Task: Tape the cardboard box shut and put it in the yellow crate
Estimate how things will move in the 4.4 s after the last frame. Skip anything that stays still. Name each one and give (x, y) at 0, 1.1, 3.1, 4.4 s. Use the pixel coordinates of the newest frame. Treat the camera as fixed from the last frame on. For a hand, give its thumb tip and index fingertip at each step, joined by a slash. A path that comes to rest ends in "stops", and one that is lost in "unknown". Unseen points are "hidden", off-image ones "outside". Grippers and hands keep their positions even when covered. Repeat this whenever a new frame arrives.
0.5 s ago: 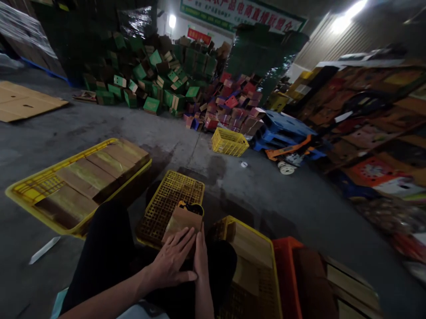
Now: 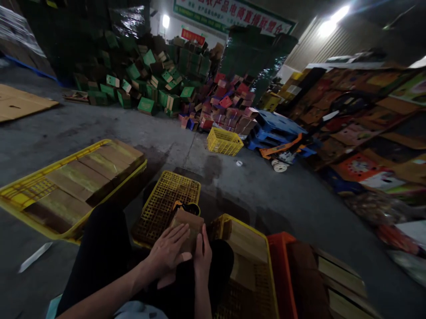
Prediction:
taped brown cardboard box: (186, 232) (187, 231) (165, 232) (164, 231)
left hand: (189, 256)/(192, 230) (179, 239)/(182, 220) (185, 260)/(188, 238) (158, 227)/(154, 211)
right hand: (200, 235)/(203, 225) (178, 246)/(179, 229) (189, 240)/(189, 232) (168, 239)/(180, 227)

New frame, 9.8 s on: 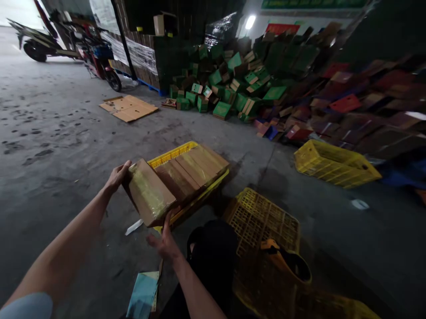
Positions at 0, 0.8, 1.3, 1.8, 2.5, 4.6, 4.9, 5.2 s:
taped brown cardboard box: (148, 191) (155, 198) (157, 199) (150, 193) hidden (146, 195) stops
brown cardboard box with loose flaps: outside outside outside outside outside outside (274, 314) (276, 308)
left hand: (131, 162)/(132, 170) (146, 172)/(146, 175) (151, 185)/(148, 177) (172, 210)/(173, 204) outside unknown

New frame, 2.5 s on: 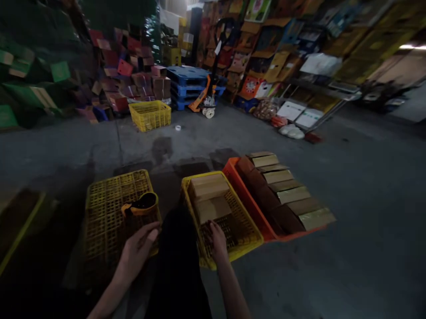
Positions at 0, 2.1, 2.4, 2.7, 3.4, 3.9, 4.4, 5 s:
brown cardboard box with loose flaps: (209, 186) (128, 231) (127, 241) (124, 237) (129, 236) (134, 233) (131, 234) (128, 232)
right hand: (210, 221)/(207, 220) (165, 205)/(164, 196) (158, 217)/(150, 223) (155, 229)/(151, 216) (155, 248)/(150, 216) (159, 243)/(153, 217) (143, 239)/(142, 229) (135, 221)/(135, 203)

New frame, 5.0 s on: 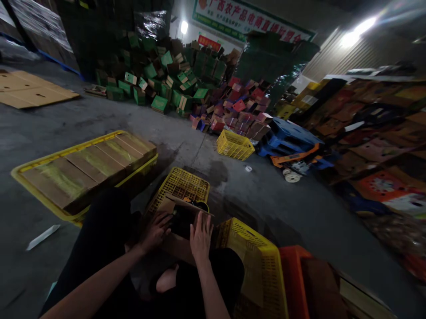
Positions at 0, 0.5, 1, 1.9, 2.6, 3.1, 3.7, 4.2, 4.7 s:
brown cardboard box with loose flaps: (181, 226) (181, 223) (180, 221) (179, 219) (177, 219) (176, 218) (180, 221) stops
left hand: (169, 228)/(174, 223) (169, 226)/(175, 220) (169, 225)/(174, 220) (187, 227)/(186, 213) (167, 213)/(167, 195) (163, 206)/(163, 194) (170, 206)/(172, 195) (170, 207)/(172, 195) unknown
right hand: (193, 224)/(201, 212) (196, 208)/(202, 198) (190, 206)/(200, 196) (193, 217)/(200, 197) (189, 218)/(199, 198) (189, 217)/(200, 197) (195, 218)/(200, 197) (214, 222)/(218, 210) (205, 224)/(211, 216)

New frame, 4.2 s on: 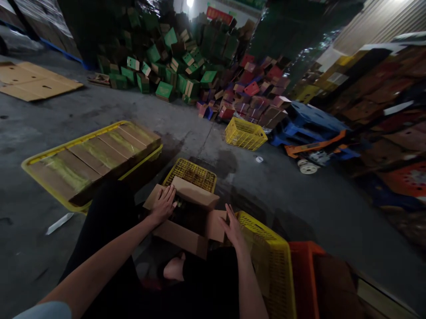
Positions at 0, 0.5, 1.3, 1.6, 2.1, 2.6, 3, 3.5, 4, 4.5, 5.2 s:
brown cardboard box with loose flaps: (188, 218) (186, 216) (186, 216) (189, 216) (186, 213) (186, 214) (186, 209) (190, 207) (188, 211) stops
dark fruit pack in clear plastic wrap: (186, 214) (186, 214) (186, 214) (186, 214) (186, 214) (186, 214) (184, 200) (185, 197) (193, 206) stops
right hand: (221, 217)/(226, 205) (211, 219)/(217, 211) (208, 221)/(218, 210) (208, 221)/(219, 210) (187, 230)/(200, 200) (186, 231)/(199, 200) (191, 208)/(191, 201) (181, 212)/(180, 212) (207, 220)/(204, 221) (202, 216)/(198, 211) (201, 211)/(199, 208)

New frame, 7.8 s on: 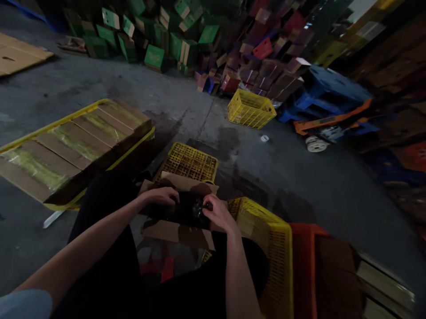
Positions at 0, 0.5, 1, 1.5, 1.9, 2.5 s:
dark fruit pack in clear plastic wrap: (191, 208) (181, 208) (183, 201) (181, 191) (186, 194) (186, 189)
left hand: (173, 204)/(179, 204) (164, 206)/(172, 203) unknown
right hand: (207, 209)/(204, 206) (190, 221)/(185, 203) (194, 202)/(194, 195) (184, 204)/(188, 182) (195, 190)/(191, 188) (199, 189)/(194, 189)

